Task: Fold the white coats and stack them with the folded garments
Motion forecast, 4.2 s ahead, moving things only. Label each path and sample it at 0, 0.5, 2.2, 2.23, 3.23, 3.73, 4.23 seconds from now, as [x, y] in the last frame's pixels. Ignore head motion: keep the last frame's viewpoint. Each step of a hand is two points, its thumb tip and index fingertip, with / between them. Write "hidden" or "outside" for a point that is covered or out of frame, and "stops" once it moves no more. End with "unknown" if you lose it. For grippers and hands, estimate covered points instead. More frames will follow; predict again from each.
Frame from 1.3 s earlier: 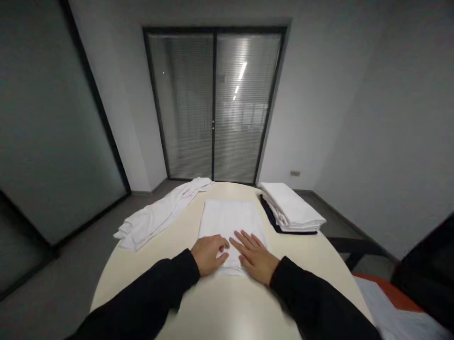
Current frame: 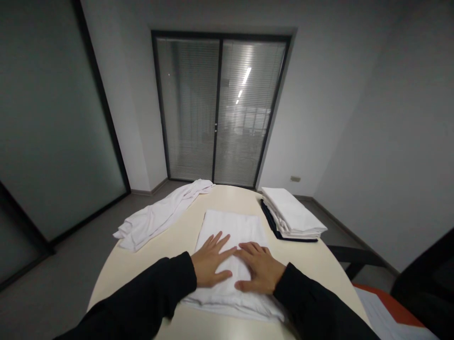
white coat: [233, 252] [237, 262] [233, 275] [233, 275] [237, 280] stops
left hand: [230, 274]/[237, 246] [235, 305]/[244, 273] [209, 217]/[210, 214] [210, 217]/[210, 214] [216, 227]/[217, 225] [211, 226]/[209, 224] [207, 216]/[208, 222]
right hand: [240, 291]/[234, 253] [231, 241]/[234, 223] unknown

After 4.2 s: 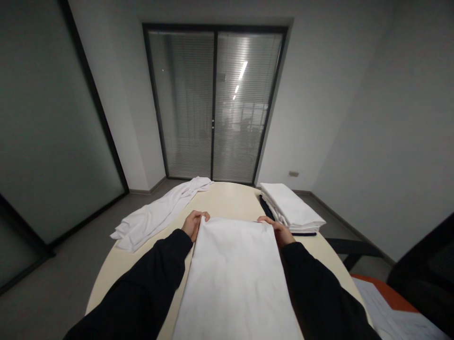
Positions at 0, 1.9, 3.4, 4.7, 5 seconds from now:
white coat: [236, 276] [235, 275] [236, 278] [230, 284] [230, 284]
left hand: [205, 214]/[206, 221] [204, 221]/[209, 215] [227, 232]/[230, 219] [230, 250]/[230, 229] [230, 252]/[224, 229]
right hand: [267, 223]/[260, 221] [264, 226]/[260, 222] [256, 226]/[256, 224] [230, 240]/[233, 226] [236, 240]/[247, 226]

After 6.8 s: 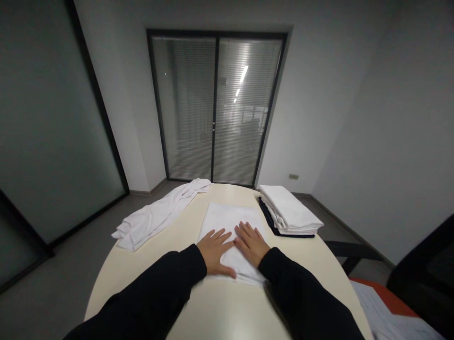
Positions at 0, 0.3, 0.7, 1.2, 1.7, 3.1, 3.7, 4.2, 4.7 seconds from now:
white coat: [233, 238] [235, 237] [232, 244] [232, 247] [232, 252] [230, 265] [234, 269] stops
left hand: [237, 278]/[238, 241] [234, 265]/[233, 239] [224, 259]/[227, 252] [223, 255]/[225, 235] [219, 240]/[221, 226] [211, 231]/[210, 220] [212, 232]/[210, 214] [209, 221]/[211, 214] [209, 238]/[214, 215]
right hand: [236, 240]/[236, 228] [234, 256]/[232, 235] [234, 273]/[230, 244] [235, 254]/[240, 235] [240, 245]/[242, 227] [250, 235]/[256, 226] [252, 235]/[257, 222] [260, 224]/[252, 226] [257, 238]/[255, 222]

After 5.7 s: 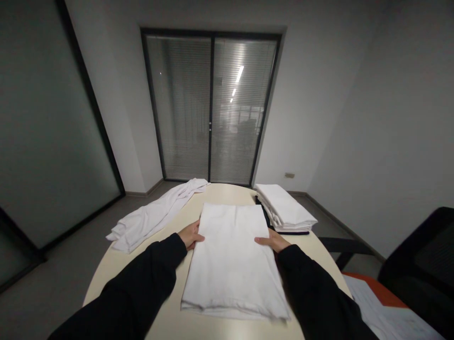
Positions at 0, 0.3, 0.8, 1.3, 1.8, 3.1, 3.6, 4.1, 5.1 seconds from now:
white coat: [233, 255] [233, 252] [233, 252] [234, 251] [235, 252] [237, 264] [236, 265] [236, 262] [231, 259]
left hand: [206, 243]/[212, 222] [205, 240]/[211, 227] [202, 240]/[209, 226] [203, 239]/[207, 229] [207, 237]/[209, 228] [207, 240]/[213, 229] [207, 239]/[209, 234] [224, 236]/[229, 221] [230, 255]/[227, 234]
right hand: [256, 242]/[250, 229] [258, 244]/[251, 232] [261, 247]/[253, 234] [262, 243]/[255, 231] [260, 242]/[255, 232] [260, 243]/[254, 235] [263, 245]/[259, 241] [259, 244]/[261, 245] [232, 251]/[238, 233]

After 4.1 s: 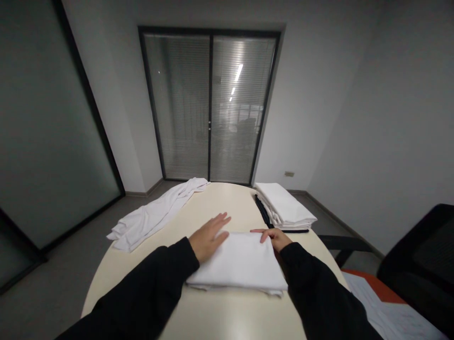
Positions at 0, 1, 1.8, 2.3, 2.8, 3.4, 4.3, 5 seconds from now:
white coat: [238, 261] [233, 258] [232, 242] [235, 243] [238, 243] [237, 245] [236, 239] [260, 190]
left hand: [225, 234]/[230, 220] [231, 254]/[228, 233] [235, 266]/[233, 227] [234, 248]/[232, 227] [231, 240]/[226, 222] [210, 222]/[207, 218] unknown
right hand: [260, 242]/[262, 244] [233, 249]/[238, 232] [237, 228]/[240, 221] [248, 227]/[255, 218] [255, 225]/[257, 227] [258, 233]/[255, 228] [257, 230]/[252, 226] [275, 193]/[277, 185]

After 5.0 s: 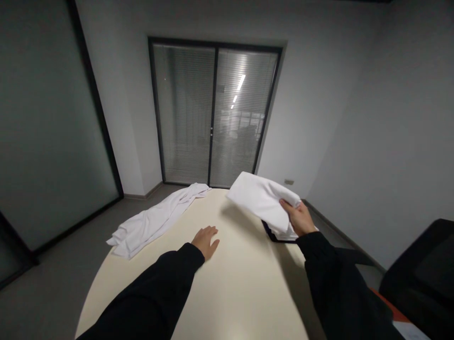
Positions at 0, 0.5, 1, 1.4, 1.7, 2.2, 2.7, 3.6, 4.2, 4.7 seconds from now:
white coat: [262, 199] [272, 202] [281, 205] [288, 208] stops
white coat: [156, 219] [156, 219] [156, 219] [156, 219] [156, 219] [156, 219] [162, 216] [228, 239] [214, 240] [220, 242]
left hand: [217, 240]/[218, 232] [216, 242]/[217, 233] [216, 242]/[218, 233] [217, 242]/[218, 233] [217, 243]/[218, 234] [206, 234]/[206, 226] [185, 227]/[181, 224] [228, 246]/[231, 229] [177, 221]/[182, 215] [159, 211]/[158, 205]

